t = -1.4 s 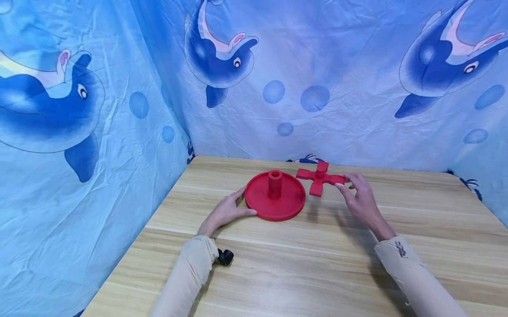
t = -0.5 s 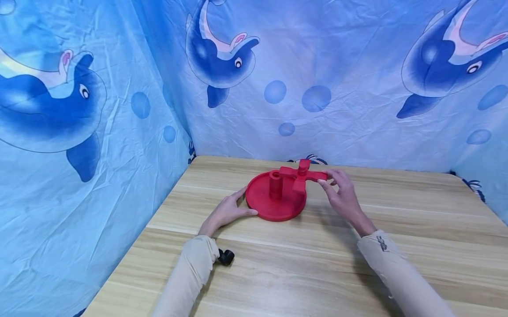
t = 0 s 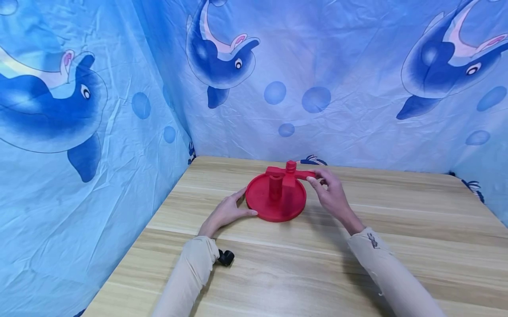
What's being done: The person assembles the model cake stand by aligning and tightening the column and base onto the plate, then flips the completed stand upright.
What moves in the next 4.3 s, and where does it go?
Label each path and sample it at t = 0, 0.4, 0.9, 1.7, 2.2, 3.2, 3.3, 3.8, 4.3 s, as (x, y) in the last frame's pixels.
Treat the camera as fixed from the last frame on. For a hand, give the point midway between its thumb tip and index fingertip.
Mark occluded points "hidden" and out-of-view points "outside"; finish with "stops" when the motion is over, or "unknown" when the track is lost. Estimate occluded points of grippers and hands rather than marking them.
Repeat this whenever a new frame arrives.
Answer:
red cross-shaped base: (290, 173) (283, 172) (278, 173) stops
right hand: (304, 176) (298, 177) (291, 181) (288, 179) (287, 176) (282, 182) (282, 182) (287, 182) (291, 176)

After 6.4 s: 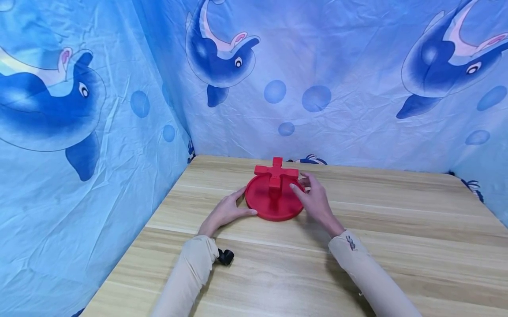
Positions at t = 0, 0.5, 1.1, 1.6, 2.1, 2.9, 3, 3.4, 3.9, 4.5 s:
right hand: (293, 179) (290, 175) (288, 179) (284, 185) (293, 177) (288, 180) (288, 179) (286, 183) (294, 176) (291, 175)

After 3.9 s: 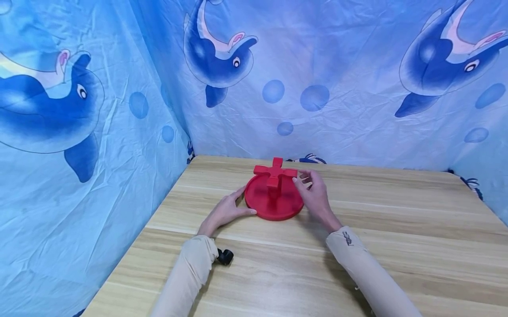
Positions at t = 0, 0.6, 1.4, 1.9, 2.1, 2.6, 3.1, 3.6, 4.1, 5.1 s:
right hand: (293, 176) (290, 175) (287, 181) (287, 182) (287, 182) (287, 182) (289, 183) (298, 196) stops

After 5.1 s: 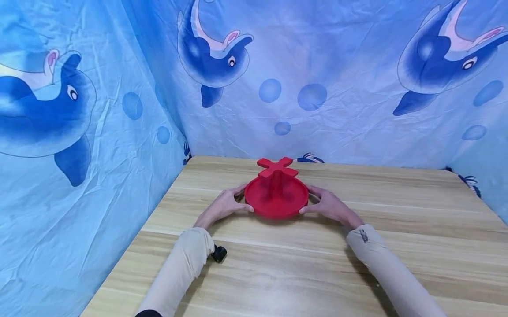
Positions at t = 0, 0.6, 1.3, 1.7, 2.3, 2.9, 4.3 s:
red round plate with column: (276, 197) (284, 189) (290, 180) (293, 185) (297, 190) stops
red cross-shaped base: (277, 166) (286, 156) (289, 152) (281, 153) hidden hidden (294, 218)
left hand: (248, 196) (252, 185) (255, 186) (259, 177) (261, 179) stops
right hand: (297, 198) (310, 189) (317, 178) (319, 176) (323, 181) (325, 181) (325, 185)

